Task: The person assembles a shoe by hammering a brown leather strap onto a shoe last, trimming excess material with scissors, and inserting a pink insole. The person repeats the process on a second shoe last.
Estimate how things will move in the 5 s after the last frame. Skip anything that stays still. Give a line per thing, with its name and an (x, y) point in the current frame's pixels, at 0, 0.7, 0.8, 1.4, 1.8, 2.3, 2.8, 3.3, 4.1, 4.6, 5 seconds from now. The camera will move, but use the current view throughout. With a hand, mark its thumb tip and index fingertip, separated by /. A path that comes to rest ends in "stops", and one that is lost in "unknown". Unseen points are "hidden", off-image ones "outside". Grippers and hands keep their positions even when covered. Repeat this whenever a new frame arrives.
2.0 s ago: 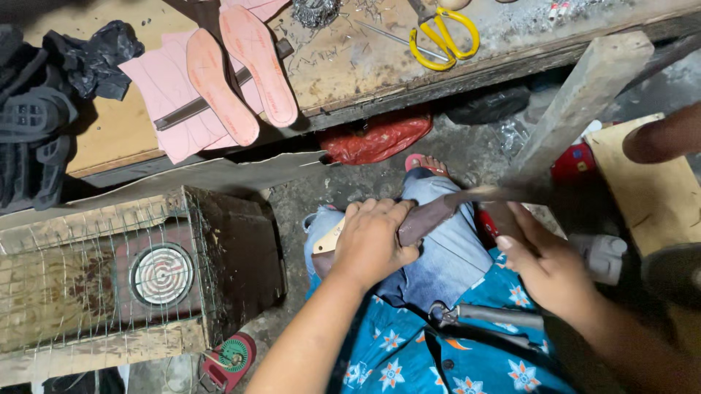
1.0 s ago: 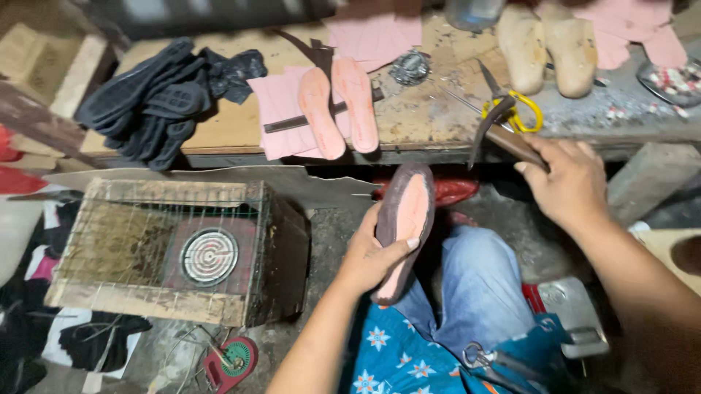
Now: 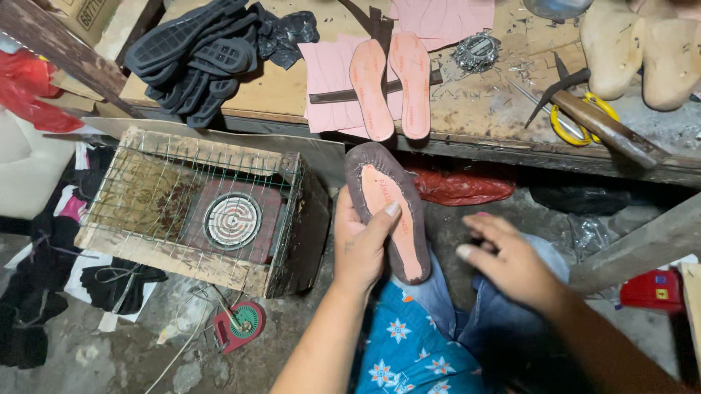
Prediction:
brown shoe on wooden last: (389, 212) (381, 210) (383, 213) (410, 234) (416, 243) (417, 246) (400, 230) (395, 228) (413, 274) (400, 287) (400, 300)
grey-handled pincers: hidden (510, 349) (522, 332) (430, 292) (438, 306) (431, 306) (415, 277) (495, 151) (488, 127) stops
left hand: (392, 207)/(378, 180) (368, 185)/(364, 152) (360, 175)/(374, 159) (390, 202)/(417, 206) (404, 220)/(426, 219) (403, 228)/(424, 225) (376, 193)/(402, 201) (398, 215)/(398, 190) (361, 219)/(370, 196) (379, 250)/(385, 233) (385, 260)/(383, 241)
right hand: (466, 253)/(467, 222) (525, 352)/(523, 312) (527, 351)/(520, 303) (442, 317)/(405, 288) (451, 316)/(424, 313) (439, 305)/(414, 315) (415, 286)/(392, 284) (482, 148)/(478, 156) (445, 275)/(410, 256) (416, 353)/(413, 280) (438, 241)/(434, 219)

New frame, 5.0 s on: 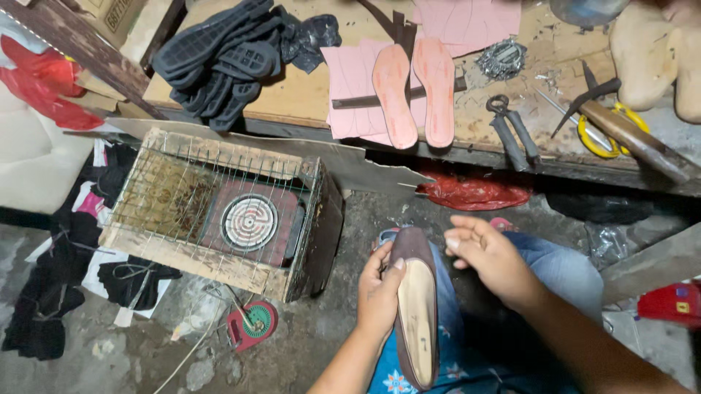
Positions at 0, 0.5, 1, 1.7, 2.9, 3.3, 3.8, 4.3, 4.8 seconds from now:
wooden-handled hammer: (627, 134) (627, 134) (627, 134) (627, 134) (627, 134) (615, 129) (540, 140) (552, 152) (552, 152)
brown leather strap: (377, 101) (377, 101) (365, 113) (340, 131) (430, 292) (394, 322) (405, 317) (403, 265) (389, 202)
pink insole: (436, 91) (436, 91) (432, 86) (431, 73) (433, 86) stops
left hand: (401, 264)/(398, 244) (376, 204)/(372, 189) (361, 124)/(359, 109) (310, 178)/(305, 172) (386, 254)/(392, 249) (386, 265)/(397, 253) (401, 252)/(412, 243) (344, 209)/(345, 204) (320, 217)/(322, 212)
right hand: (455, 246)/(450, 224) (443, 146)/(452, 140) (416, 134)/(438, 127) (396, 138)/(393, 117) (472, 308)/(466, 317) (614, 151)/(645, 130) (535, 160)/(556, 145) (595, 135)/(614, 127) (615, 145)/(603, 158)

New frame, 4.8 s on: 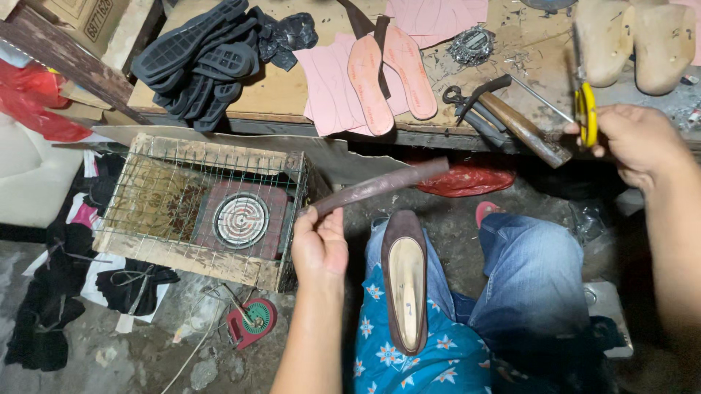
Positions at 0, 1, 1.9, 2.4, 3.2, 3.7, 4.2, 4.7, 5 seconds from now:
brown leather strap: (375, 186) (360, 216) (421, 126) (396, 153) (390, 161) (373, 186) (373, 236) (353, 243) (355, 249)
yellow-handled scissors: (584, 96) (561, 111) (512, 131) (484, 148) (480, 165) (452, 178) (498, 226) (466, 278) (467, 280)
left hand: (310, 207)/(312, 202) (414, 234)/(415, 222) (482, 156)/(489, 137) (456, 184)/(465, 165) (451, 200)/(460, 180) (451, 224)/(454, 203) (402, 222)/(425, 211) (427, 226)/(428, 220) (428, 232)/(429, 227)
right hand: (587, 118)/(577, 131) (561, 126)/(589, 123) (530, 63)/(520, 59) (509, 64)/(521, 44) (517, 51)/(514, 64) (476, 192)/(472, 185) (482, 235)/(477, 222) (454, 288)/(449, 270) (456, 286)/(447, 273)

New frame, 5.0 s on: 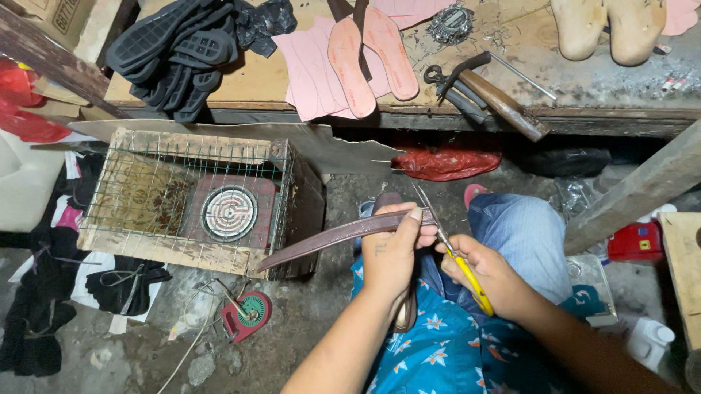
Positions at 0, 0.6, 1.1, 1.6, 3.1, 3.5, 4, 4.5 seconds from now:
brown shoe on wooden last: (404, 298) (404, 298) (404, 298) (404, 298) (404, 298) (404, 298) (404, 298) (429, 267)
brown leather strap: (344, 232) (367, 225) (406, 255) (405, 282) (406, 220) (395, 231) (399, 250) (427, 267)
yellow-handled scissors: (453, 255) (480, 238) (488, 256) (475, 248) (553, 69) (577, 86) stops
left hand: (415, 211)/(416, 207) (442, 229)/(443, 225) (394, 201)/(397, 181) (427, 241)/(443, 221) (370, 216)/(373, 209) (355, 216)/(365, 222) (370, 262)/(373, 263) (389, 266)/(390, 264)
right hand: (444, 264)/(436, 252) (461, 250)/(460, 239) (487, 266)/(468, 250) (469, 274)/(456, 246) (536, 98)/(552, 82) (430, 235)/(434, 248) (430, 263)/(420, 276) (467, 261)/(449, 271)

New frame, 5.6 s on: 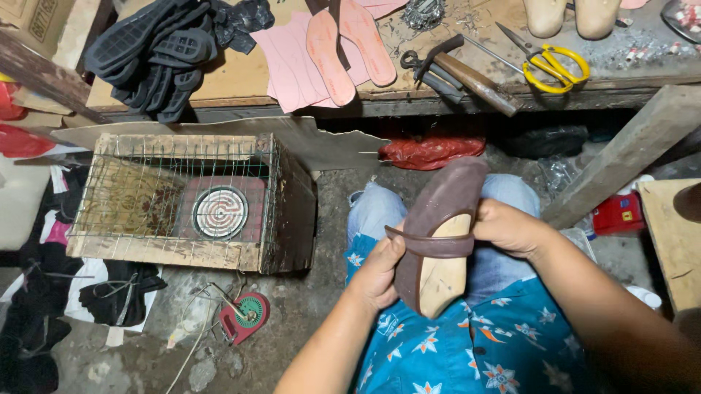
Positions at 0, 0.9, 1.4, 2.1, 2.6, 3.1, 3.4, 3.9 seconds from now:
brown shoe on wooden last: (440, 236) (444, 214) (437, 209) (436, 210) (437, 211) (445, 208) stops
brown leather strap: (436, 246) (430, 199) (426, 197) (428, 197) (432, 200) (436, 220) (435, 222) (436, 203)
left hand: (399, 236)/(426, 220) (451, 244)/(423, 193) (444, 237)/(422, 192) (443, 238)/(424, 193) (442, 238)/(429, 205) (438, 235)/(428, 209) (440, 239)/(429, 209) (441, 242)/(429, 213)
right hand: (462, 233)/(441, 217) (447, 198)/(442, 191) (445, 197)/(436, 190) (451, 200)/(437, 194) (453, 208)/(435, 199) (455, 235)/(450, 226) (448, 229)/(450, 219) (454, 236)/(455, 228)

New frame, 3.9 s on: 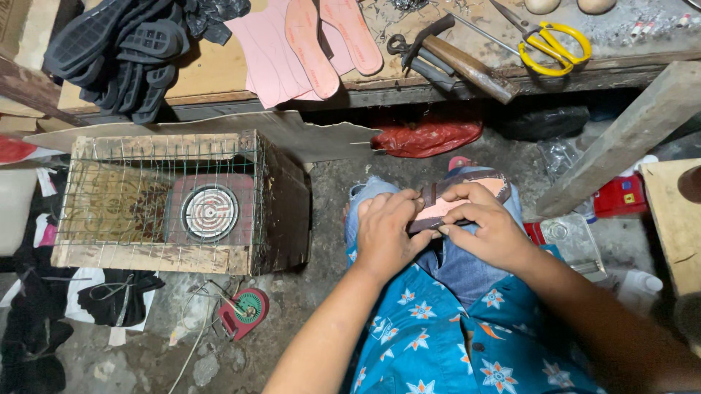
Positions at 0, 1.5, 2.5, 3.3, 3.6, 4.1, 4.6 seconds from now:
wooden-handled hammer: (462, 63) (455, 56) (502, 225) (470, 223) (473, 216) (477, 213) (518, 218)
left hand: (433, 238)/(421, 209) (425, 217)/(421, 213) (437, 221)/(418, 194) (437, 221)/(419, 192) (436, 223)/(419, 194) (435, 228)/(416, 187) (406, 213)/(387, 196)
right hand: (447, 231)/(449, 223) (458, 113)/(464, 82) (516, 258)/(515, 221) (491, 251)/(489, 221) (491, 250)/(487, 216) (493, 246)/(490, 208) (516, 259)/(522, 208)

